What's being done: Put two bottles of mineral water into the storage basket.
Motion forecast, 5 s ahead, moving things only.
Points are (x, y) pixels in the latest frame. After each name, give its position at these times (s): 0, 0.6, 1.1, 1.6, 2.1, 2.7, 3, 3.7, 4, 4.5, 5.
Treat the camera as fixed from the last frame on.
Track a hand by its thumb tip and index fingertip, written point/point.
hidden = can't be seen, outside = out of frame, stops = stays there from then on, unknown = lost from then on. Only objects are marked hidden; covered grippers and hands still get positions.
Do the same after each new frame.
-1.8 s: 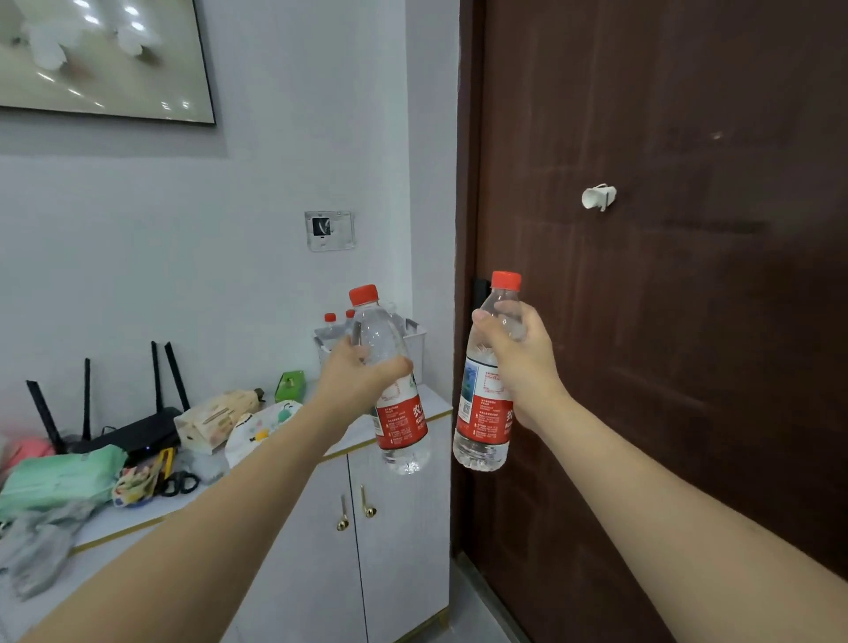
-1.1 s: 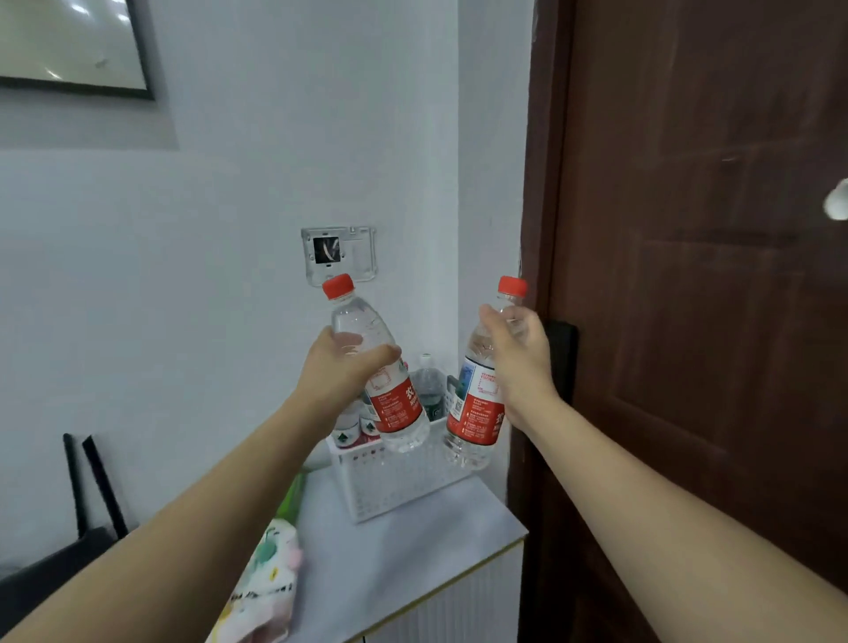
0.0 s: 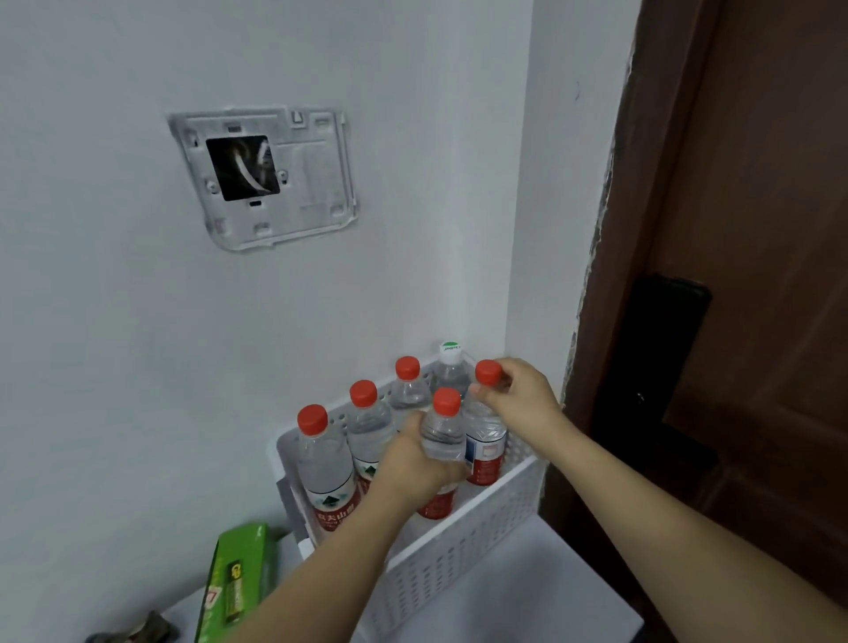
left hand: (468, 475)/(444, 426) (465, 458)/(431, 428) (464, 461)/(424, 429) (465, 410)/(435, 399) outside unknown
right hand: (469, 387)/(476, 373) (469, 388)/(474, 371) (466, 394)/(474, 373) (594, 398)/(610, 350) outside unknown

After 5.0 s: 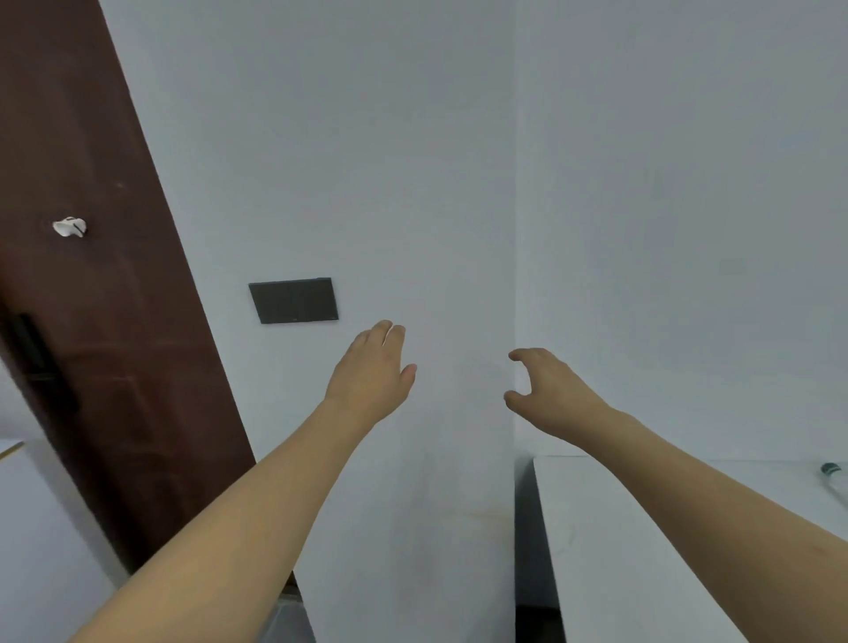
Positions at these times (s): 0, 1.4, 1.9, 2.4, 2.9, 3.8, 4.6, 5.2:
left hand: (412, 360)/(396, 323) outside outside outside outside outside outside outside
right hand: (510, 388)/(513, 348) outside outside outside outside outside outside outside

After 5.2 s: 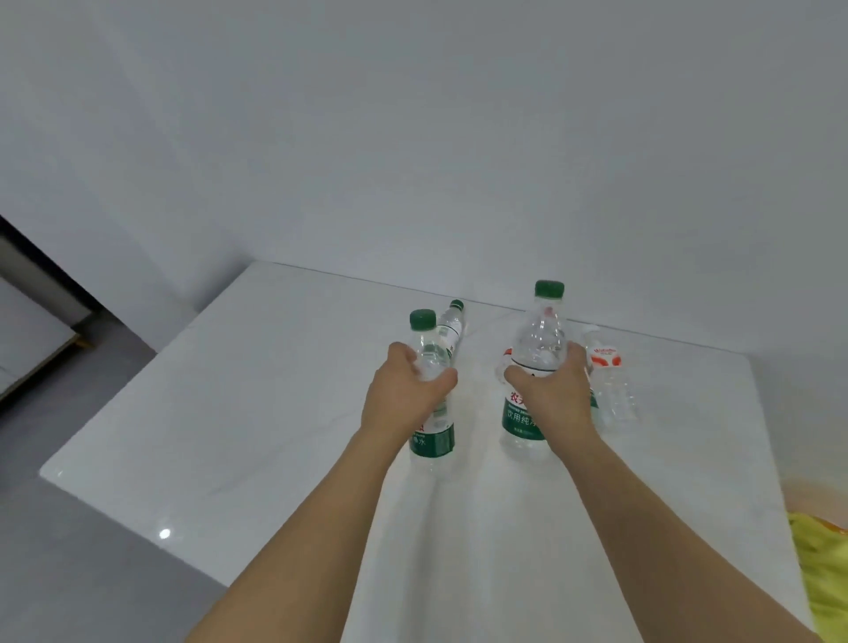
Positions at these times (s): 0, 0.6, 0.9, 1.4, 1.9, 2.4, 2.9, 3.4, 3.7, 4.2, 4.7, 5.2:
green-capped water bottle: (429, 391) (77, 362) outside outside outside outside outside outside outside outside outside outside
green-capped water bottle: (535, 373) (302, 303) outside outside outside outside outside outside outside outside outside outside
left hand: (451, 370)/(418, 359) (122, 300)/(71, 263) outside outside outside outside outside outside outside outside outside outside
right hand: (507, 368)/(551, 341) (235, 249)/(317, 206) outside outside outside outside outside outside outside outside outside outside

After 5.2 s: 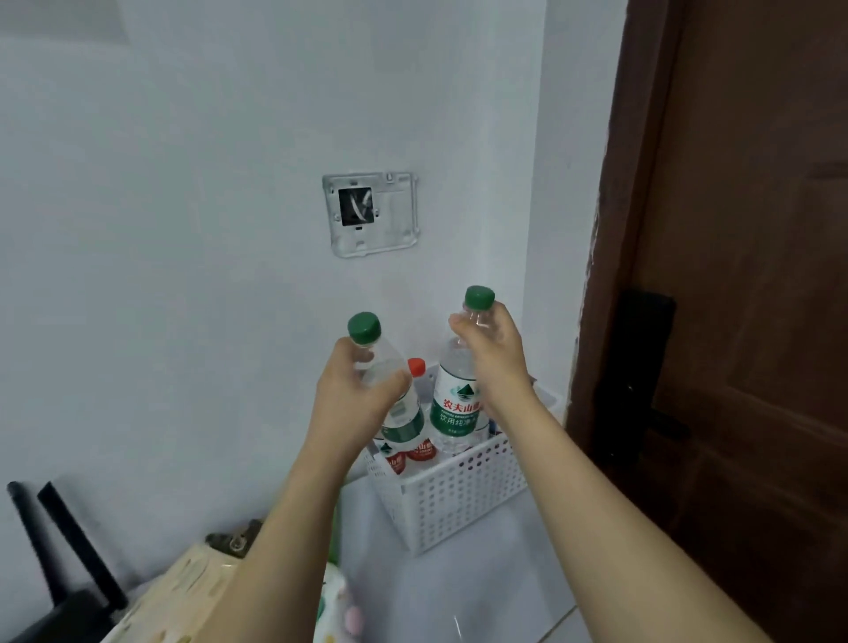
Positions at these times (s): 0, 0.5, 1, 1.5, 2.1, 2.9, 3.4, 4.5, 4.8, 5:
green-capped water bottle: (390, 391) (391, 428) (399, 437) (399, 436) (402, 438) (407, 443) (407, 443) hidden hidden hidden
green-capped water bottle: (462, 374) (433, 417) (432, 425) (430, 426) (437, 426) (448, 425) (448, 425) hidden hidden hidden
left hand: (409, 368)/(376, 347) (405, 423)/(382, 393) (416, 435)/(389, 407) (415, 436)/(388, 405) (471, 380)/(454, 352) (765, 412)/(754, 335) outside unknown
right hand: (452, 314)/(459, 306) (412, 382)/(420, 370) (426, 394)/(424, 373) (422, 398)/(422, 377) (523, 368)/(536, 331) outside unknown

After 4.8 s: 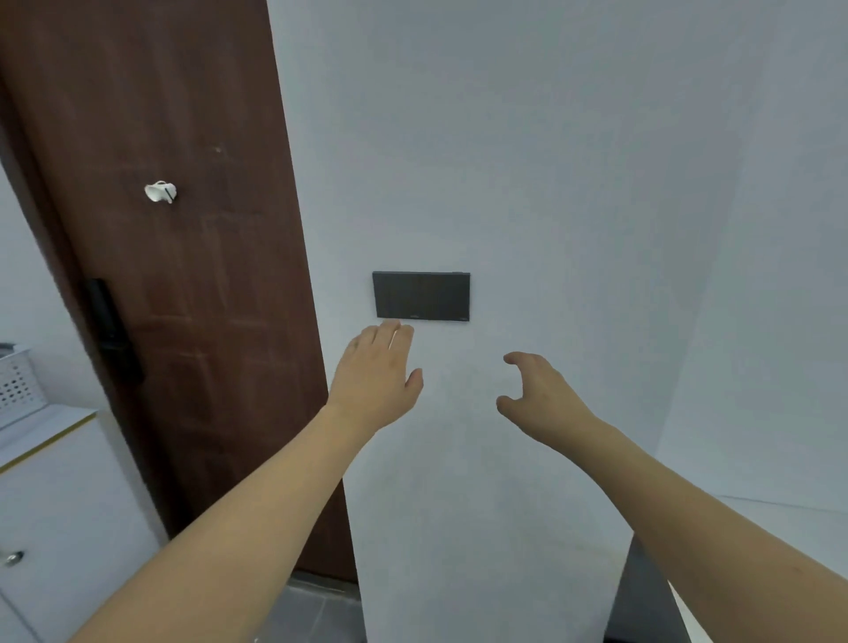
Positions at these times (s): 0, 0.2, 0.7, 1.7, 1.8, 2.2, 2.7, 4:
left hand: (417, 367)/(403, 329) (461, 367)/(447, 329) (638, 403)/(607, 363) outside outside outside outside outside
right hand: (503, 395)/(508, 354) (543, 404)/(545, 360) (792, 448)/(768, 393) outside outside outside outside outside

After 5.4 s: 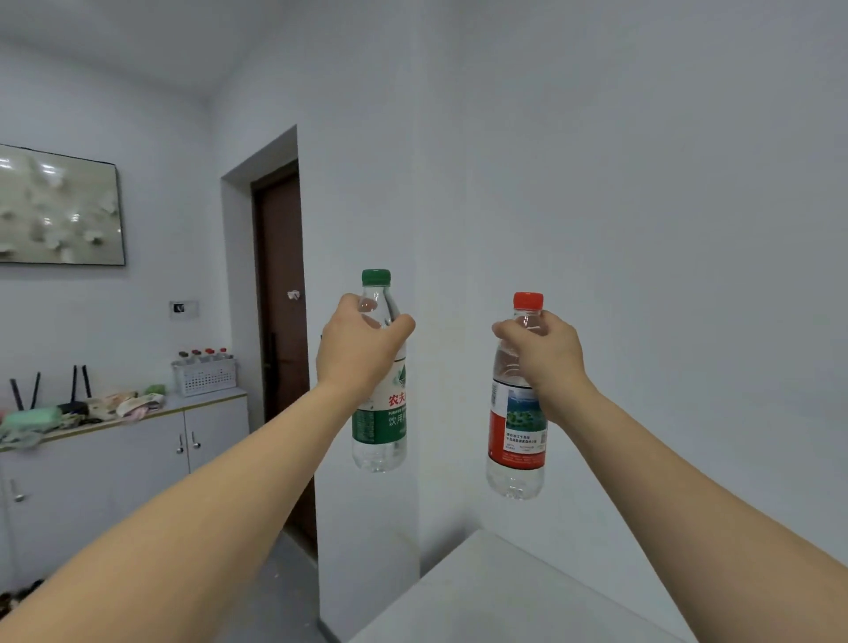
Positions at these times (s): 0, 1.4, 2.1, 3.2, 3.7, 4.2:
green-capped water bottle: (379, 373) (171, 333) (174, 325) (173, 326) (181, 338) (183, 354)
red-capped water bottle: (519, 398) (228, 345) (215, 332) (204, 330) (202, 341) (201, 354)
left hand: (402, 316)/(377, 304) (185, 309)/(179, 305) (183, 306)/(178, 303) (176, 310)/(173, 309) (181, 322)/(179, 321) (189, 344)/(185, 344)
right hand: (496, 326)/(503, 328) (222, 312)/(231, 310) (210, 306)/(212, 309) (203, 313)/(204, 313) (200, 324)/(201, 325) (196, 339)/(197, 339)

